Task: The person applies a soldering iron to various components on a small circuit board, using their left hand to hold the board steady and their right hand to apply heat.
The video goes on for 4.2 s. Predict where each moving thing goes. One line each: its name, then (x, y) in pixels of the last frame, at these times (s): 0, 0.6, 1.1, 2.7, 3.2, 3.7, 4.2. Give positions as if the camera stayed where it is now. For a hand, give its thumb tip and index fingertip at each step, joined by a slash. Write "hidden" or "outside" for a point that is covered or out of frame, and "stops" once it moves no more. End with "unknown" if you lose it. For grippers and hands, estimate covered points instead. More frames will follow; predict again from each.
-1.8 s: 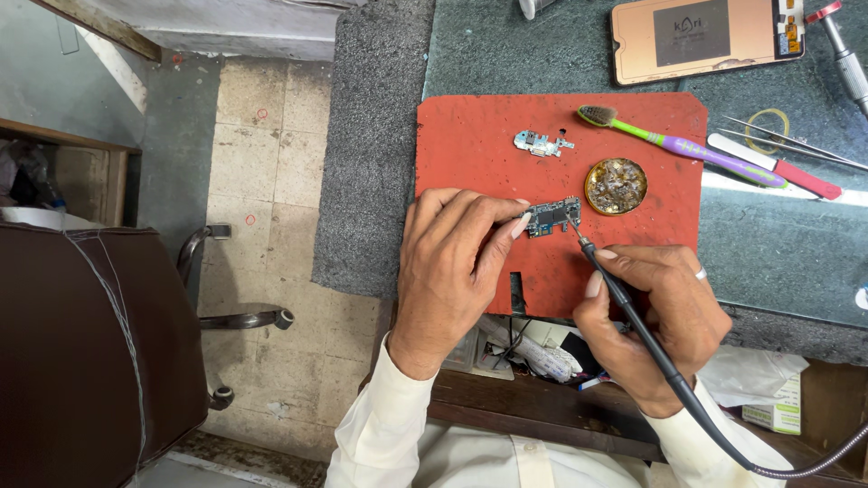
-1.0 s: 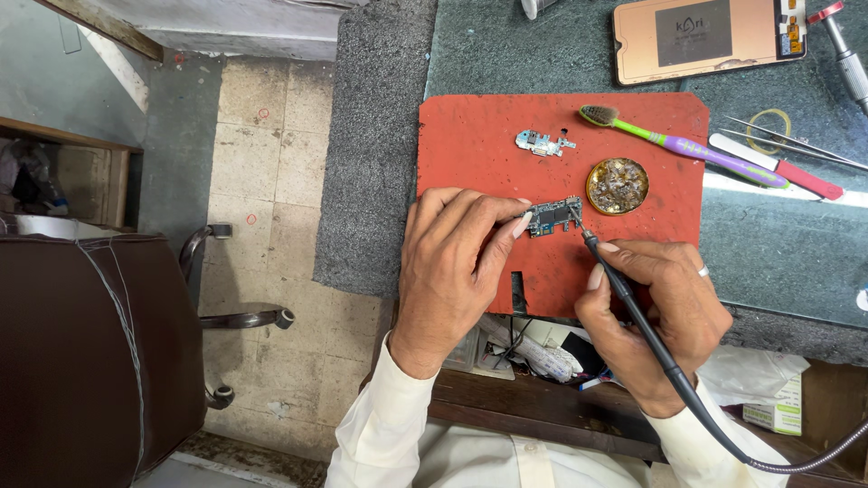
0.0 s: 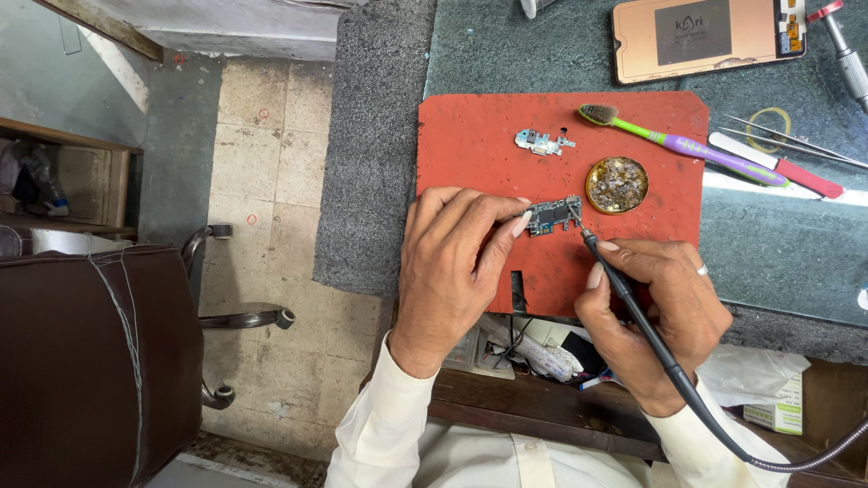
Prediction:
black corded soldering iron: (642, 316) (642, 316) (642, 316) (642, 316) (641, 315) (644, 316) (621, 322)
right hand: (599, 268)/(613, 254) (600, 267)/(613, 252) (601, 265)/(615, 251) (602, 269)/(617, 254) (600, 266)/(613, 251) (602, 269)/(618, 254) (585, 284)/(592, 268)

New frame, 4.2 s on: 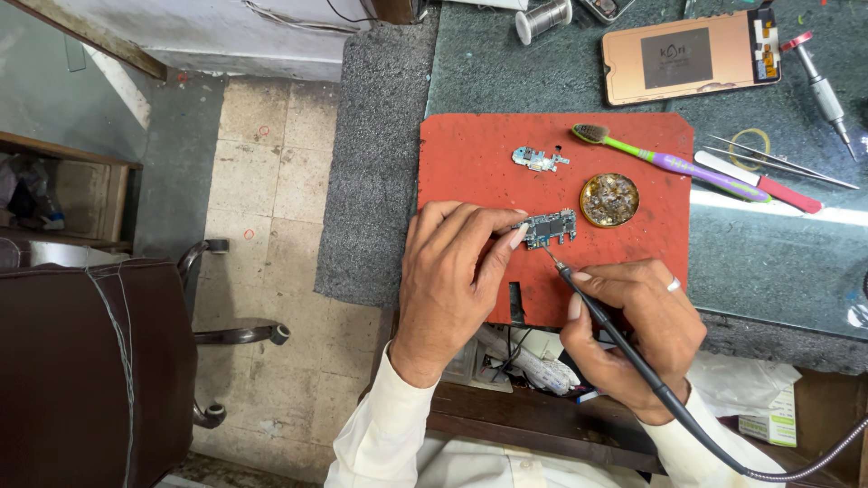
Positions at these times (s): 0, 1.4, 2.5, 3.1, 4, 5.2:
black corded soldering iron: (616, 333) (635, 339) (628, 335) (629, 335) (627, 336) (620, 357)
right hand: (580, 297)/(587, 281) (600, 295)/(609, 287) (592, 292)/(604, 283) (592, 292)/(603, 283) (591, 294)/(602, 282) (585, 317)/(588, 304)

